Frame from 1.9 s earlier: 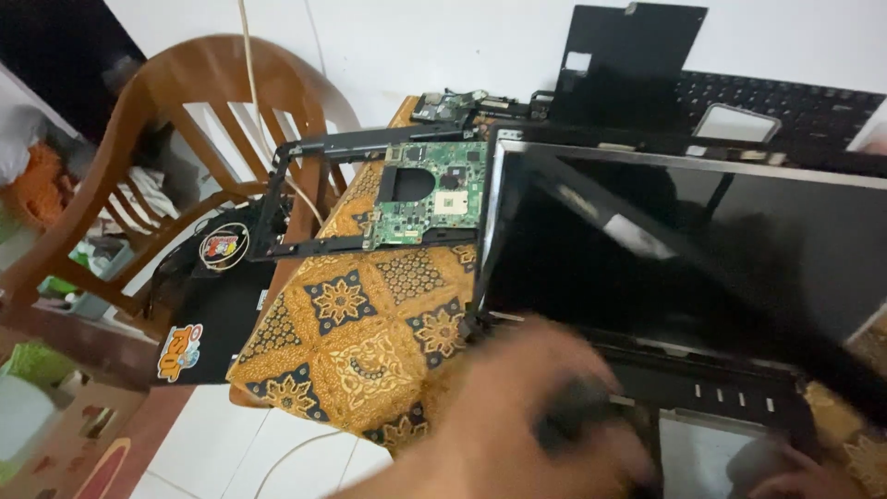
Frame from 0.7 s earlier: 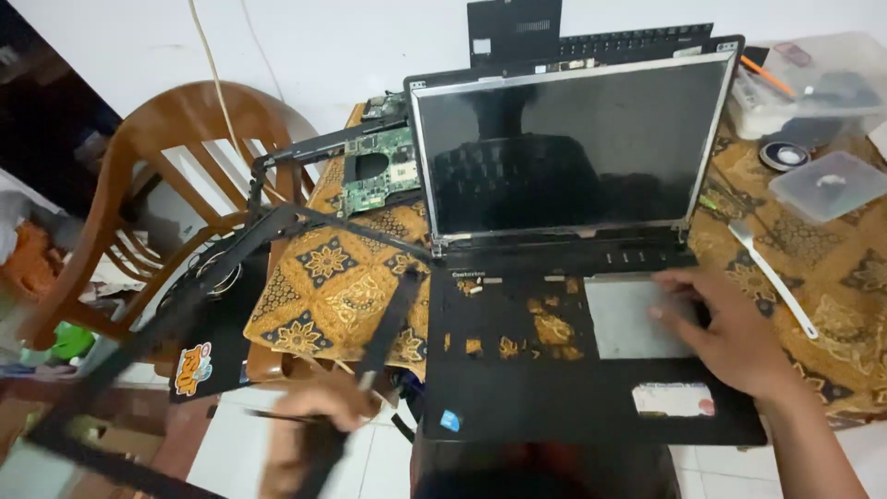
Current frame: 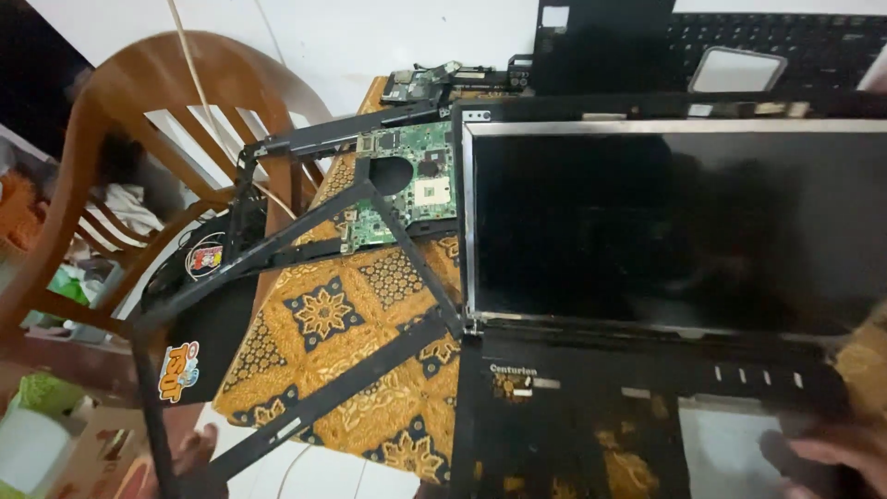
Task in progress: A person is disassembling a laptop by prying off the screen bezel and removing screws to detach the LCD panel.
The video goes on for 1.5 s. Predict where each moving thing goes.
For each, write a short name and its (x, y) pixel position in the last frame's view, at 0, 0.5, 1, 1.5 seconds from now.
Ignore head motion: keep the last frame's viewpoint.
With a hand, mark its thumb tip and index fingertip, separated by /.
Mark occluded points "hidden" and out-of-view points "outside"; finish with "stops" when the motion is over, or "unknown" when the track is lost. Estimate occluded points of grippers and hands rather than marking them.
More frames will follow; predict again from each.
black plastic screen bezel: (252, 415) (297, 323) stops
yellow and black screwdriver: (254, 440) (257, 320) (428, 284) (437, 298)

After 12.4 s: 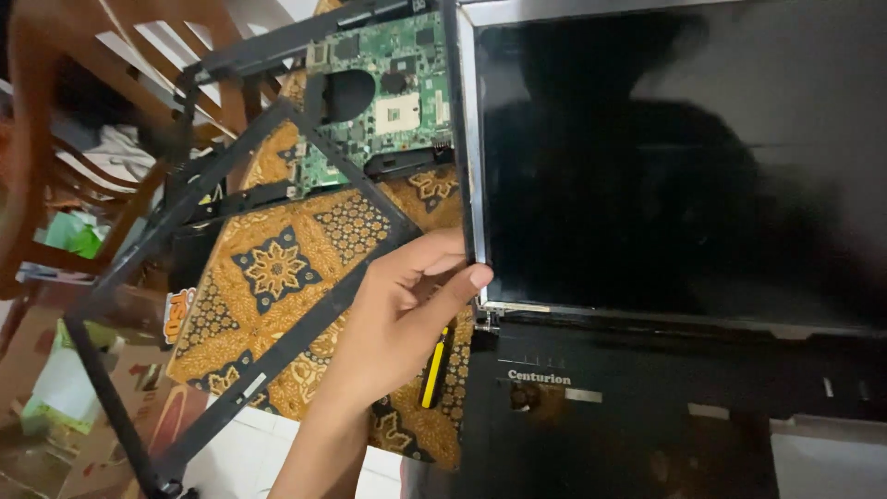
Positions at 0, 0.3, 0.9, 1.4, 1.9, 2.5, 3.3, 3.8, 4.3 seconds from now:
black laptop with exposed LCD panel: (686, 319) (690, 331) (676, 334) (653, 328) (751, 342) (737, 349) (634, 328) (626, 327) (631, 341)
left hand: (484, 271)/(502, 249) (481, 281)/(500, 258) (475, 279)/(488, 272) (475, 281)/(487, 280) (499, 251)/(494, 221) (475, 208)/(466, 216) (465, 190)/(490, 208) (458, 196)/(473, 222) (446, 219)/(485, 179)

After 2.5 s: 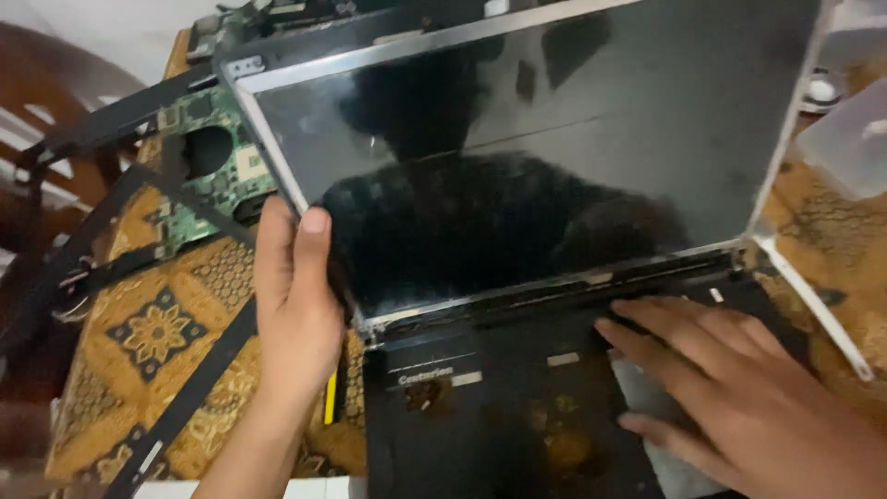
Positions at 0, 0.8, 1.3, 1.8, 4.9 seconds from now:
black laptop with exposed LCD panel: (554, 284) (478, 288) (472, 289) (462, 294) (523, 283)
left hand: (313, 215)/(315, 226) (293, 200)/(329, 213) (280, 204)/(311, 226) (276, 225)/(314, 190) (305, 178)/(308, 143)
right hand: (634, 423)/(605, 330) (532, 414)/(490, 342) (540, 400)/(497, 340) (427, 386)/(385, 367) (640, 340)/(605, 295)

